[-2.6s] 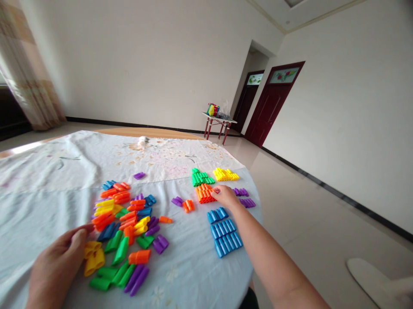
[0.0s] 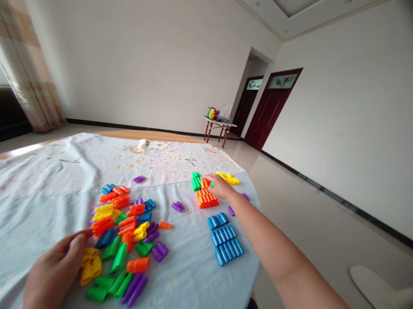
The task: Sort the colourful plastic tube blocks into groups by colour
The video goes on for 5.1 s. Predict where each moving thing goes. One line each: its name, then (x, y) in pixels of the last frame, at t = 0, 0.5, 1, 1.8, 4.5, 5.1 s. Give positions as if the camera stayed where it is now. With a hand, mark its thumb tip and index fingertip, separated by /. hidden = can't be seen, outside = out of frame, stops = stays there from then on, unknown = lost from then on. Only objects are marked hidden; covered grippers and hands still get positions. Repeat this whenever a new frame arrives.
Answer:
purple tube block: (178, 206) (178, 206) (178, 206) (178, 206) (234, 194) (233, 195)
right hand: (211, 187)/(200, 180) (209, 189)/(198, 188) (208, 190)/(197, 189) (177, 209)/(173, 202) (239, 198)/(230, 190) (230, 193)/(222, 186)

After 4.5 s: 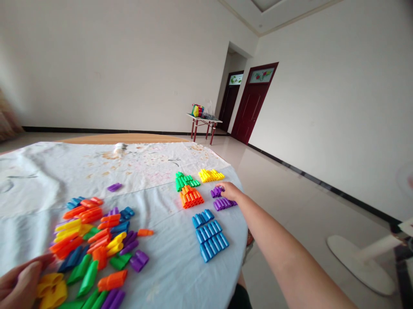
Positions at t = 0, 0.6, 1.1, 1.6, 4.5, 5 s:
purple tube block: (139, 260) (139, 260) (139, 260) (140, 261) (227, 190) (224, 194)
right hand: (223, 193)/(214, 187) (212, 190)/(204, 184) (148, 241)/(138, 237) (135, 277)/(132, 254) (233, 190)/(229, 187) (155, 235)/(148, 233)

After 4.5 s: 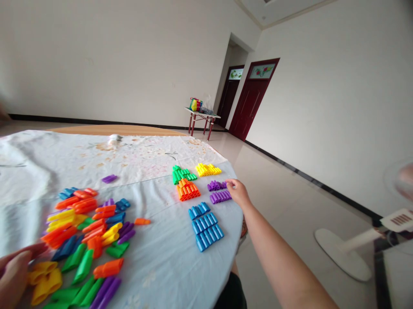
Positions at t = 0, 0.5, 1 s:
right hand: (229, 184)/(225, 181) (150, 226)/(143, 224) (100, 286)/(102, 268)

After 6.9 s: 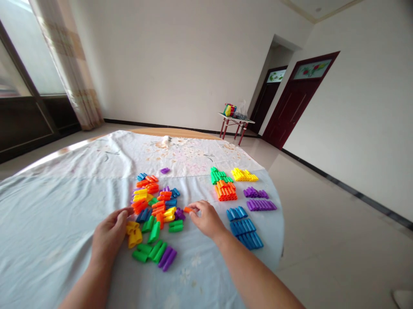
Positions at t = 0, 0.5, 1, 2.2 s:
green tube block: (155, 232) (155, 232) (155, 232) (196, 200)
yellow tube block: (169, 215) (169, 215) (169, 216) (177, 209)
right hand: (193, 212)/(188, 207) (193, 217)/(188, 212) (178, 222)/(166, 214) (200, 208)/(198, 200)

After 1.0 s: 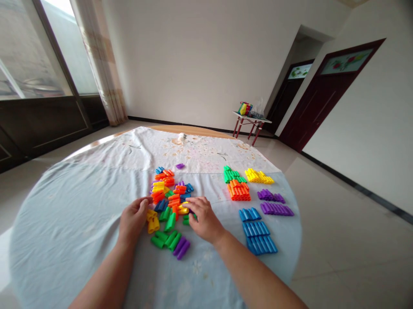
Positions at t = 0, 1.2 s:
green tube block: (170, 222) (209, 197)
yellow tube block: (184, 209) (191, 202)
right hand: (192, 215)/(182, 206) (213, 204)/(212, 197)

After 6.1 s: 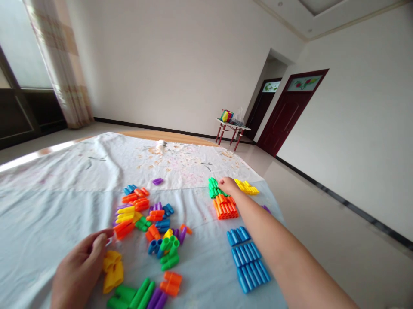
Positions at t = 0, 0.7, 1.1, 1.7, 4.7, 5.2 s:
green tube block: (170, 245) (174, 242) (174, 232) (187, 215) (220, 173) (218, 180)
blue tube block: (155, 247) (155, 247) (158, 238) (156, 243) (150, 247) (150, 247)
left hand: (105, 236)/(111, 235) (107, 237)/(114, 234) (145, 249)/(145, 232) (151, 253)/(150, 248) unknown
right hand: (219, 187)/(218, 189) (176, 250)/(172, 241) (176, 243)/(175, 236) (191, 223)/(190, 217) (223, 174)/(223, 170) (218, 180)/(220, 180)

